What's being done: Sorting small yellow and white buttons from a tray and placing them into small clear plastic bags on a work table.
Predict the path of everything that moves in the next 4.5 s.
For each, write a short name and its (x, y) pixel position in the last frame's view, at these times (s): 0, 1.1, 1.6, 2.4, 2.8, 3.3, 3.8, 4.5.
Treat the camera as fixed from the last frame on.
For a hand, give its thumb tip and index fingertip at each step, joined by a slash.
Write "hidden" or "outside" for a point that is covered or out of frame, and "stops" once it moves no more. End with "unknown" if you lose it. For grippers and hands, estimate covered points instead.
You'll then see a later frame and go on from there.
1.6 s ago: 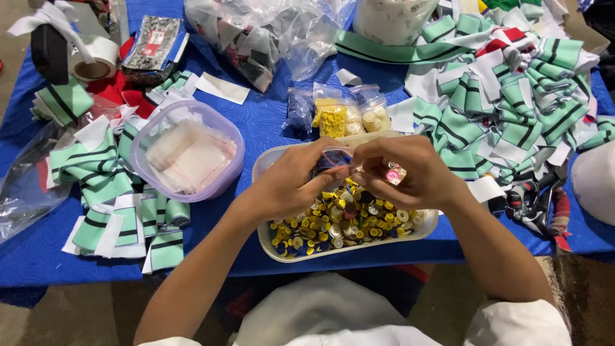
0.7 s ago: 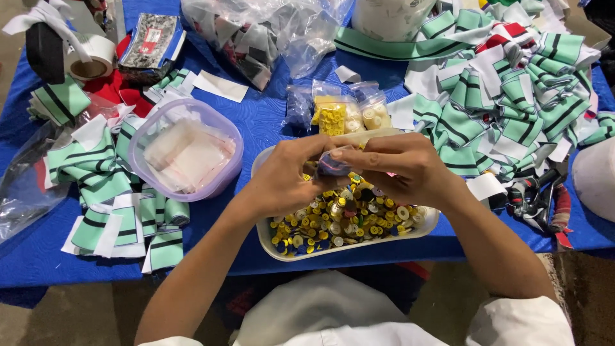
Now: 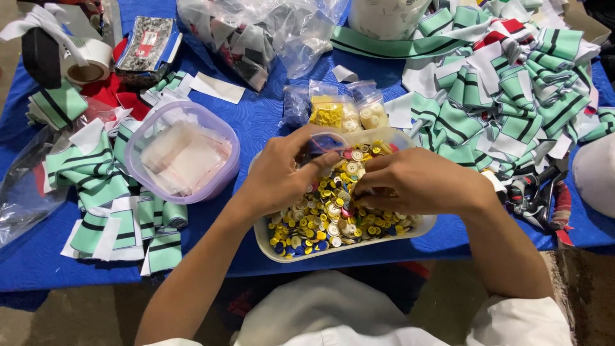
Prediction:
small clear zip bag of blue buttons: (322, 149) (326, 157) (328, 173) (326, 171) (326, 169) (328, 164) (330, 168) (311, 141)
left hand: (337, 160)/(340, 146) (341, 172)/(350, 140) (349, 199)/(347, 166) (346, 194)/(344, 164) (345, 193)/(341, 164) (344, 182)/(343, 156) (345, 184)/(351, 162) (329, 146)/(332, 128)
right hand: (362, 202)/(354, 194) (373, 184)/(360, 187) (353, 168)/(342, 163) (353, 186)/(337, 183) (352, 184)/(337, 175) (352, 170)/(337, 161) (363, 184)/(330, 161) (341, 186)/(332, 185)

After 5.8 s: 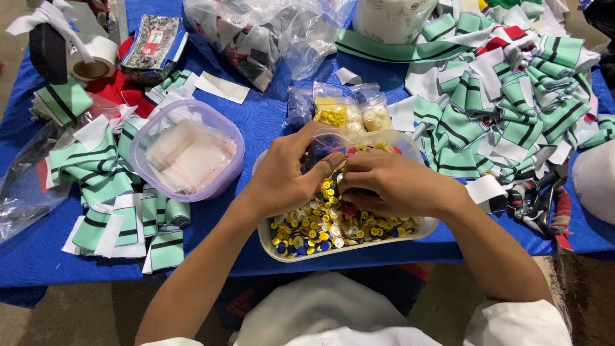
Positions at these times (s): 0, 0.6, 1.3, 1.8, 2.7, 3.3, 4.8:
small clear zip bag of blue buttons: (325, 152) (337, 171) (339, 174) (339, 176) (338, 169) stops
left hand: (340, 155)/(346, 140) (351, 184)/(358, 162) (352, 188)/(362, 170) (346, 187)/(353, 173) (354, 180)/(361, 163) (355, 182)/(357, 165) (352, 189)/(355, 157)
right hand: (351, 197)/(341, 193) (368, 158)/(369, 154) (360, 172)/(350, 169) (367, 163)/(354, 160) (398, 192)/(384, 182) (413, 217)/(408, 210) (367, 160)/(357, 154)

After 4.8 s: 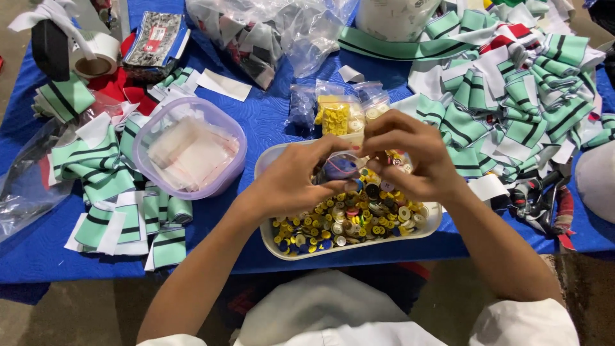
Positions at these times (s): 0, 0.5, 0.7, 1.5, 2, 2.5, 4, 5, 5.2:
small clear zip bag of blue buttons: (338, 166) (337, 164) (340, 162) (336, 162) (338, 156) (319, 148) (328, 158) (311, 140) (311, 139)
left hand: (355, 187)/(358, 155) (357, 183)/(361, 166) (359, 191)/(362, 154) (346, 177)/(346, 171) (348, 174)/(349, 163) (352, 156)/(337, 151) (347, 182)/(347, 156) (340, 142)/(335, 135) (341, 137)/(336, 130)
right hand: (371, 158)/(361, 152) (359, 167)/(346, 158) (361, 162)/(350, 152) (358, 166)/(345, 148) (360, 169)/(345, 144) (322, 235)/(317, 232) (348, 142)/(336, 134) (335, 214)/(326, 214) (327, 213)/(318, 209)

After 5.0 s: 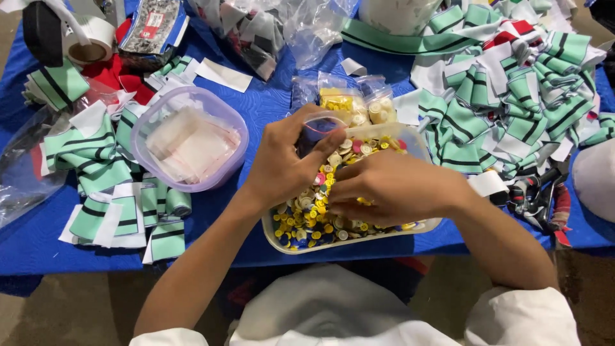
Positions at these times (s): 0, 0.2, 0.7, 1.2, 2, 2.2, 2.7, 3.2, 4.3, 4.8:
small clear zip bag of blue buttons: (317, 133) (317, 131) (320, 133) (319, 133) (326, 139) (333, 147) (332, 153) (330, 148) (324, 136) (324, 138)
left hand: (347, 135)/(342, 127) (348, 130)/(343, 123) (349, 133)/(344, 126) (346, 134)/(344, 125) (352, 145)/(344, 136) (360, 160)/(355, 141) (360, 166)/(351, 150) (349, 167)/(352, 143) (349, 144)/(340, 127) (349, 146)/(341, 126)
right hand: (340, 208)/(330, 208) (330, 207)/(321, 203) (349, 189)/(332, 186) (313, 208)/(315, 206) (359, 177)/(357, 174) (358, 144)/(359, 134) (361, 150)/(344, 143) (355, 164)/(339, 153) (313, 214)/(280, 212) (321, 199)/(324, 202)

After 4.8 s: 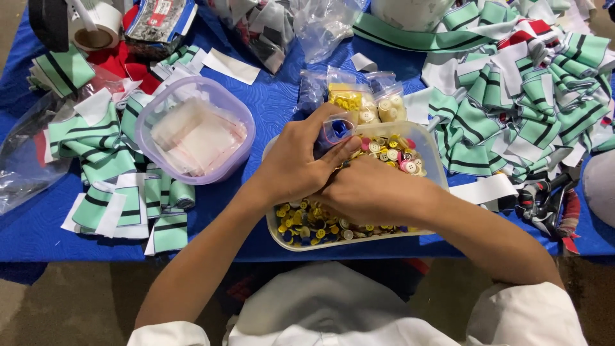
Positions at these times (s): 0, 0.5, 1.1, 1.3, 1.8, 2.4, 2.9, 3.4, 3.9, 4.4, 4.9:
small clear zip bag of blue buttons: (333, 134) (333, 134) (333, 134) (345, 148) (342, 149) (342, 145) (350, 149) (345, 152) (343, 155) (346, 150) (350, 146)
left hand: (360, 143)/(351, 122) (360, 143)/(350, 123) (361, 146)/(351, 120) (369, 162)/(364, 144) (366, 174)/(348, 166) (362, 164)/(364, 141) (368, 165)/(377, 138) (357, 149)/(368, 151) (356, 138)/(368, 136) (348, 140)/(339, 139) (348, 131)/(343, 131)
right hand: (327, 196)/(329, 199) (343, 212)/(360, 185) (371, 197)/(353, 179) (384, 143)/(372, 122) (361, 146)/(327, 121) (376, 162)/(340, 138) (385, 156)/(352, 135) (372, 153)/(377, 143) (371, 145)/(374, 134) (363, 142)/(363, 135) (368, 140)/(372, 131)

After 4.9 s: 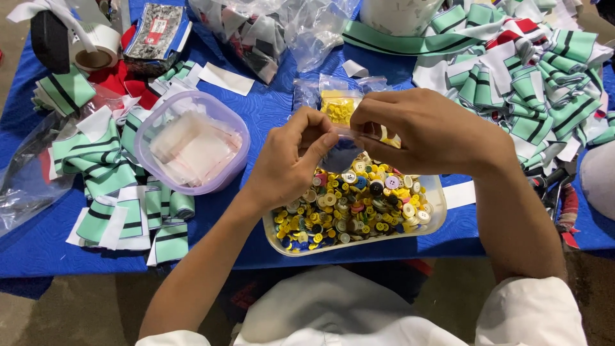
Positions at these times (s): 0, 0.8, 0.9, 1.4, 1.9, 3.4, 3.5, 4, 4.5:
small clear zip bag of blue buttons: (340, 152) (340, 161) (340, 162) (339, 156) (339, 159) (358, 108) (354, 104) (317, 111) (308, 110)
left hand: (337, 138)/(333, 137) (338, 149)/(341, 139) (338, 149)/(341, 138) (337, 142)/(339, 134) (339, 147)/(341, 138) (321, 124)/(323, 115) (314, 120)/(312, 106) (309, 115)/(303, 96) (299, 138)/(305, 128)
right hand: (357, 145)/(361, 136) (347, 152)/(349, 136) (349, 150)/(350, 135) (353, 142)/(362, 138) (354, 148)/(360, 139) (369, 90)/(367, 86) (368, 84)/(368, 78) (335, 111)/(329, 109) (363, 125)/(355, 120)

